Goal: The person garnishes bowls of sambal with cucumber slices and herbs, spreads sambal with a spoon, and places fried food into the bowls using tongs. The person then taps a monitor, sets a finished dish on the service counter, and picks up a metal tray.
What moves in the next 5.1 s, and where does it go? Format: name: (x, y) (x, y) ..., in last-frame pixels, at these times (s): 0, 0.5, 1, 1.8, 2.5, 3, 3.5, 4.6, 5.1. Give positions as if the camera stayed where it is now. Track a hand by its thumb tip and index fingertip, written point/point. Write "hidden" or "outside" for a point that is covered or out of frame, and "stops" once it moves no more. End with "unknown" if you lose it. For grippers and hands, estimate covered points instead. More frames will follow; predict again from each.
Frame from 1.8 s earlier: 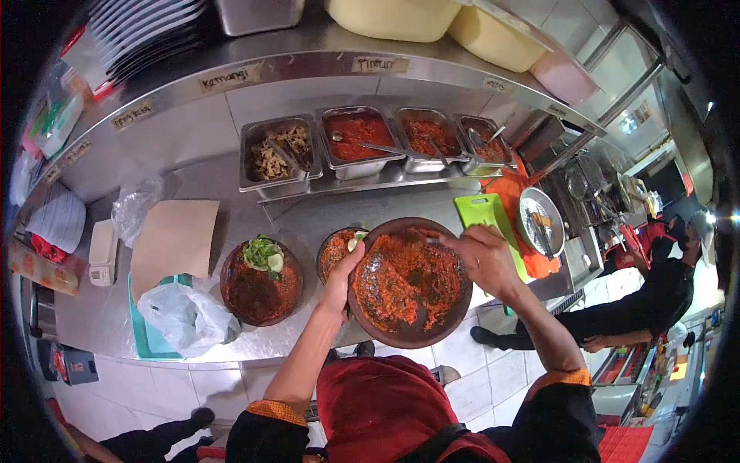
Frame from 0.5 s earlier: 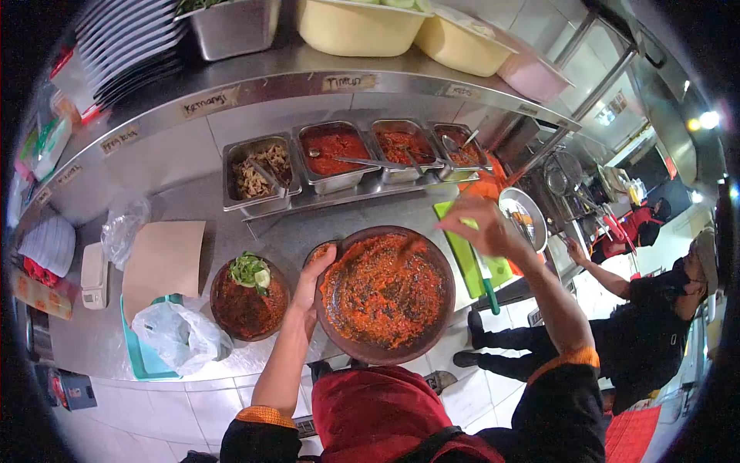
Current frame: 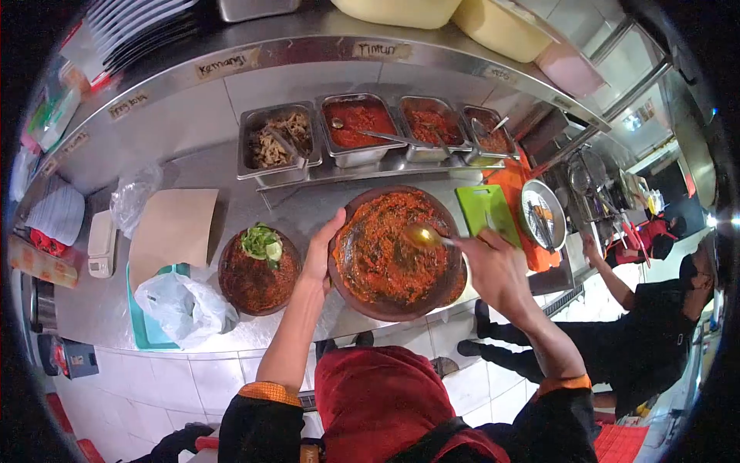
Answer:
brown clay bowl of sambal: (395, 253) (396, 252) (397, 251) (402, 255) (386, 264) (324, 342) (353, 324) (363, 305) (363, 305)
metal spoon: (432, 237) (418, 254) (433, 250) (444, 244) (419, 272) (384, 102) (398, 126) stops
right hand: (471, 264)/(459, 243) (451, 258)/(443, 254) (473, 244)/(462, 239) (477, 240)/(467, 238) (455, 271)/(445, 265) (409, 111)/(404, 99) (458, 225)/(459, 207) (455, 38)/(456, 25) (494, 22)/(503, 18)

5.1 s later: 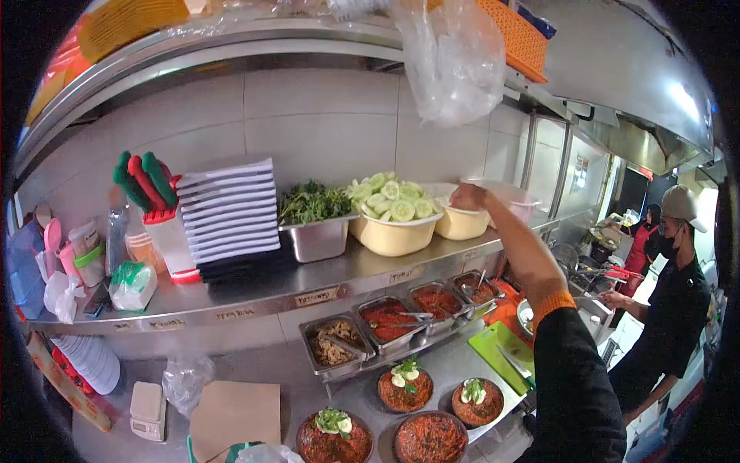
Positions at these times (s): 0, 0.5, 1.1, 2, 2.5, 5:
sprig of green basil: outside (379, 458) outside (411, 423) stops
white cabbage leaf: hidden (474, 192) (407, 424) (407, 427) (427, 416) (403, 427)
left hand: outside/(337, 462) (357, 441)/(366, 434) outside/(360, 458) (398, 428)/(393, 423) (402, 418)/(401, 419) (392, 448)/(388, 438)
right hand: (453, 213)/(457, 204) (481, 176)/(473, 175) (421, 417)/(422, 412) (420, 420)/(417, 413) (421, 422)/(418, 411) (421, 226)/(418, 204)

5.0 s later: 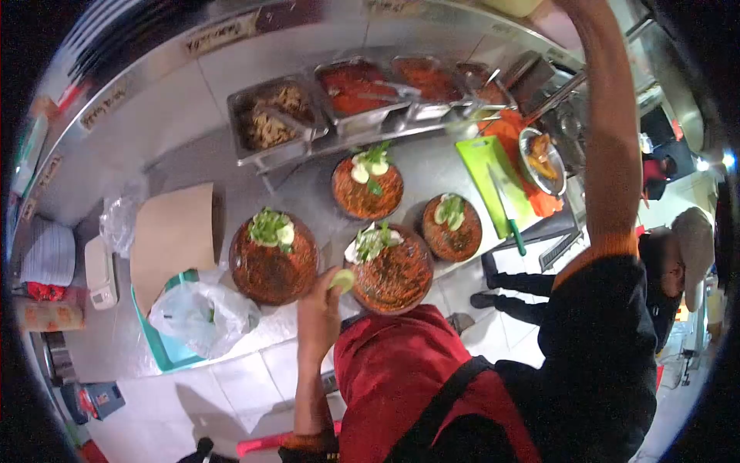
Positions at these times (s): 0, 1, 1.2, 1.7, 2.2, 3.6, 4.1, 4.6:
cucumber slice: (342, 280) (373, 255) stops
metal tongs: hidden hidden hidden (552, 181) (548, 174) (420, 254) (443, 226) (449, 234)
long fried eggplant slice: hidden (538, 164) (538, 164) (538, 164) (533, 162) (409, 272) (413, 262) (415, 258)
left hand: (337, 285)/(333, 269) (370, 254)/(369, 244) (376, 241)/(375, 230) (418, 240)/(411, 231) (412, 254)/(404, 245) (337, 319)/(334, 310) (399, 292)/(398, 274) (409, 281)/(410, 269)

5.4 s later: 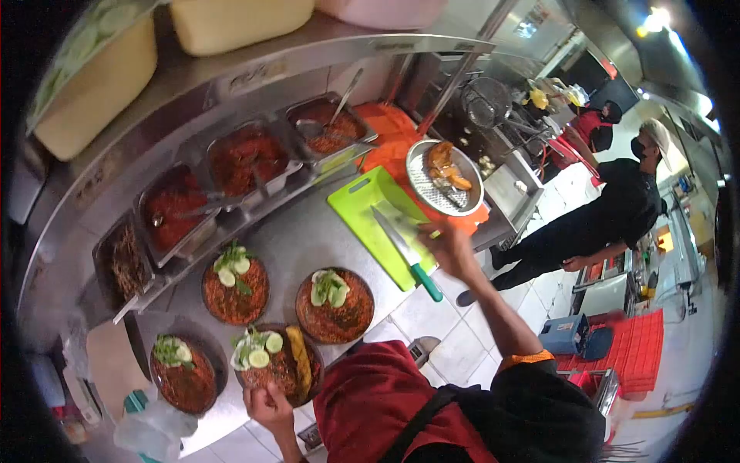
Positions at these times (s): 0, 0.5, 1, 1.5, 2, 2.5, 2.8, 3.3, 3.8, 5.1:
metal tongs: (409, 223) (470, 180) (326, 263) (359, 312) (353, 331) (465, 165) (460, 164) (461, 191) (389, 305) (458, 193)
fried tempeh piece: (458, 181) (457, 178) (304, 267) (352, 316) (343, 325) (335, 325) stops
fried chicken piece: (439, 160) (439, 160) (439, 160) (439, 160) (439, 160) (441, 160) (440, 158) (435, 180) (363, 291) (343, 302)
left hand: (269, 384)/(270, 397) (255, 382)/(251, 384) (242, 409)/(233, 407) (251, 417)/(243, 414) (325, 339)/(322, 321) (327, 336)/(321, 327) (333, 332)/(321, 320) (327, 333)/(321, 311) (320, 333)/(318, 316) (295, 355)/(291, 353)
right hand: (422, 237)/(422, 225) (485, 184)/(481, 178) (357, 270)/(345, 257) (381, 316)/(369, 303) (378, 333)/(385, 328) (476, 174)/(475, 176) (475, 168)/(471, 172) (487, 204)/(482, 210) (414, 319)/(408, 316) (471, 204)/(469, 211)

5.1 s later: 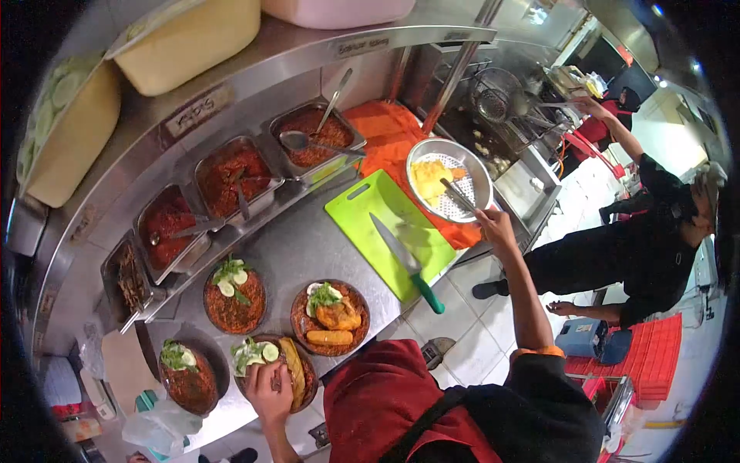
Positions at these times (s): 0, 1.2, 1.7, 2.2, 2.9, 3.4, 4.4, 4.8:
metal tongs: (461, 198) (390, 240) (280, 390) (311, 360) (462, 167) (476, 176) (469, 191) (473, 193)
yellow fried omelette: (431, 179) (345, 234) (264, 392) (269, 383) stops
fried tempeh piece: (458, 174) (458, 174) (458, 174) (458, 174) (447, 173) (463, 178) (455, 180) (388, 256)
left hand: (282, 369)/(279, 367) (211, 425)/(209, 422) (224, 416)/(221, 414) (256, 400)/(254, 389) (237, 413)/(229, 402) (229, 410)/(222, 400) (216, 404)/(212, 397) (240, 391)/(236, 384)
right hand: (475, 210)/(473, 217) (433, 262)/(425, 265) (304, 383)/(302, 382) (344, 360)/(338, 344) (477, 159)/(473, 154) (486, 172)/(493, 167) (485, 202)/(490, 206) (493, 198)/(488, 202)

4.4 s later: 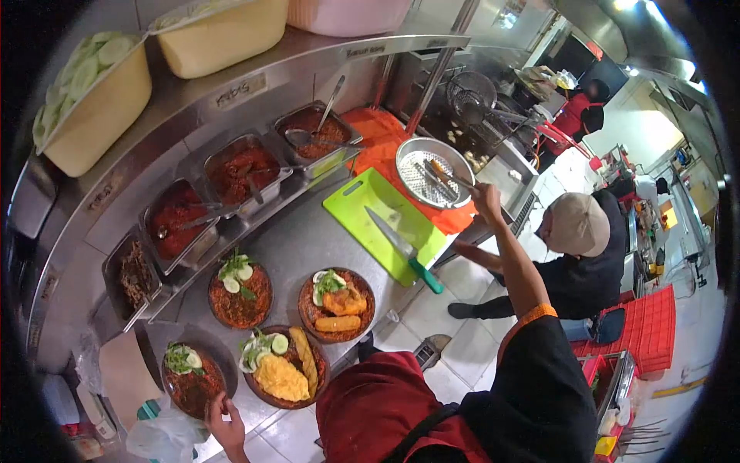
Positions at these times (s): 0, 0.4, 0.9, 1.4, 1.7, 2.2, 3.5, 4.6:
metal tongs: (454, 179) (457, 182) (324, 373) (311, 400) (325, 377) (324, 374) (322, 389) (332, 380)
long fried eggplant slice: (306, 360) (306, 360) (306, 360) (306, 360) (306, 360) (298, 355) (288, 354) (291, 354)
yellow fried omelette: (281, 377) (281, 377) (281, 377) (270, 367) stops
fried tempeh piece: (441, 171) (386, 241) (289, 359) (291, 372) (289, 372) (295, 367) (286, 374) (289, 374)
left hand: (227, 404)/(222, 396) (253, 385)/(248, 378) (244, 386)/(241, 381) (283, 384)/(279, 376) (292, 389)/(282, 375) (303, 387)/(293, 370) (267, 387)/(263, 375) (289, 392)/(287, 375)
right hand: (470, 188)/(474, 192) (477, 184)/(472, 189) (354, 383)/(356, 379) (332, 417)/(336, 408) (337, 390)/(344, 381) (339, 385)/(340, 375) (333, 405)/(336, 391) (344, 393)/(346, 381)

